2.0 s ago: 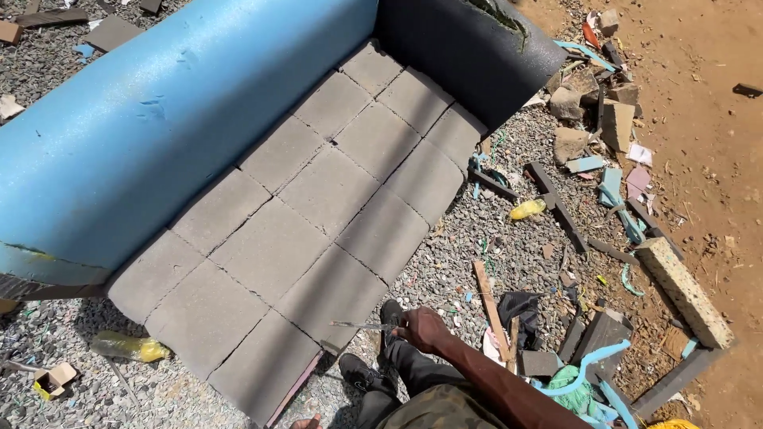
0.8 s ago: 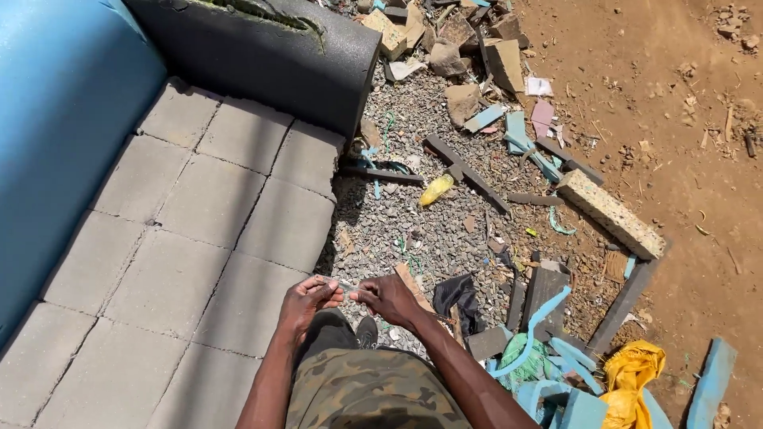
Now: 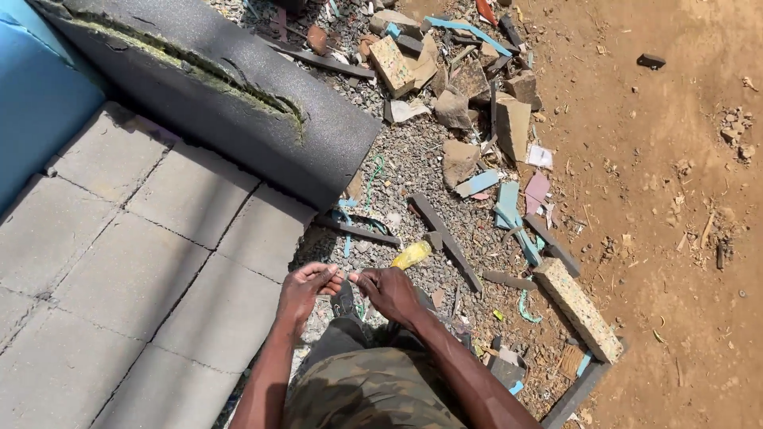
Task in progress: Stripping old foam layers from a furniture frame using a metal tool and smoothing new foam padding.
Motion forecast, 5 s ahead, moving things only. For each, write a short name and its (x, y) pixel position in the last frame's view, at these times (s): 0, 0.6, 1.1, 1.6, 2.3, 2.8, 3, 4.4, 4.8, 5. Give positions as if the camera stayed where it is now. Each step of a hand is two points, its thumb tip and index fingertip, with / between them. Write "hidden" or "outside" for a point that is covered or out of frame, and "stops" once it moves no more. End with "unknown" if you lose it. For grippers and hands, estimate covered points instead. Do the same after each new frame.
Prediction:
thin metal hacksaw blade: (376, 287) (366, 120) outside outside outside outside outside outside stops
left hand: (335, 266)/(335, 269) (290, 187)/(281, 189) (321, 58)/(307, 60) (353, 16)/(344, 10) outside outside outside (208, 25)/(215, 49) (192, 22)/(186, 46) (187, 20)/(181, 44)
right hand: (357, 274)/(368, 297) (358, 129)/(360, 127) outside outside outside outside outside (205, 11)/(191, 31) (196, 13)/(168, 36) (193, 17)/(168, 39)

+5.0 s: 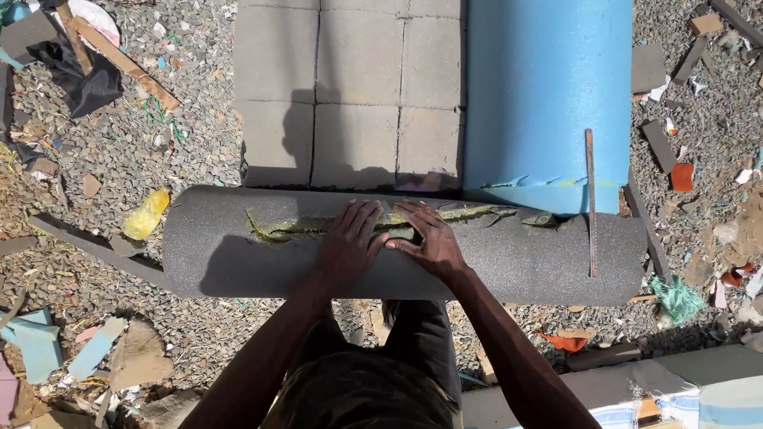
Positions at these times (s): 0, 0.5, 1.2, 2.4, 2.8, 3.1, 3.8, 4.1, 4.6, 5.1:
left hand: (390, 236)/(382, 211) (391, 234)/(385, 212) (391, 229)/(382, 219) (390, 225)/(383, 222) (388, 230)/(384, 219) (359, 239)/(350, 217) (361, 226)/(355, 215) (360, 227)/(358, 220) (359, 232)/(357, 227) (362, 232)/(358, 227)
right hand: (390, 245)/(396, 210) (388, 238)/(393, 204) (387, 230)/(390, 216) (392, 217)/(389, 216) (391, 225)/(387, 212) (365, 238)/(368, 211) (358, 218)/(363, 206) (360, 218)/(362, 217) (372, 223)/(367, 219) (375, 227)/(376, 227)

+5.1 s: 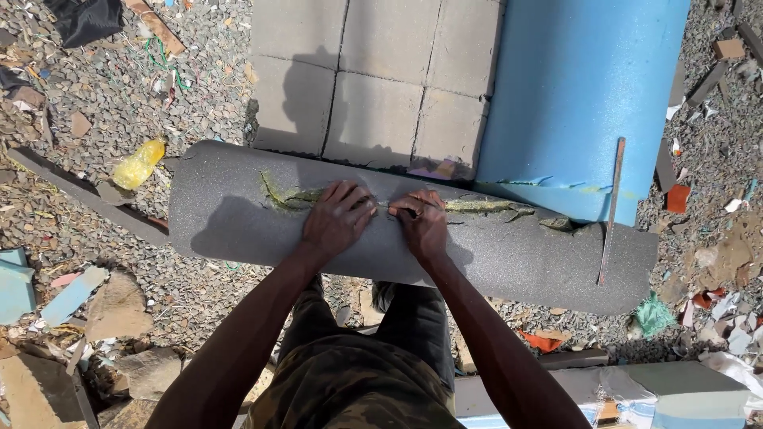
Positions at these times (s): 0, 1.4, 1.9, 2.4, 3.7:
left hand: (376, 209)/(372, 204) (347, 202)/(343, 198) (345, 205)/(341, 203) (345, 209)/(338, 206) (309, 196)/(311, 191)
right hand: (390, 206)/(390, 206) (345, 199)/(346, 195) (369, 193)/(366, 189) (358, 203)/(358, 204) (318, 197)/(319, 200)

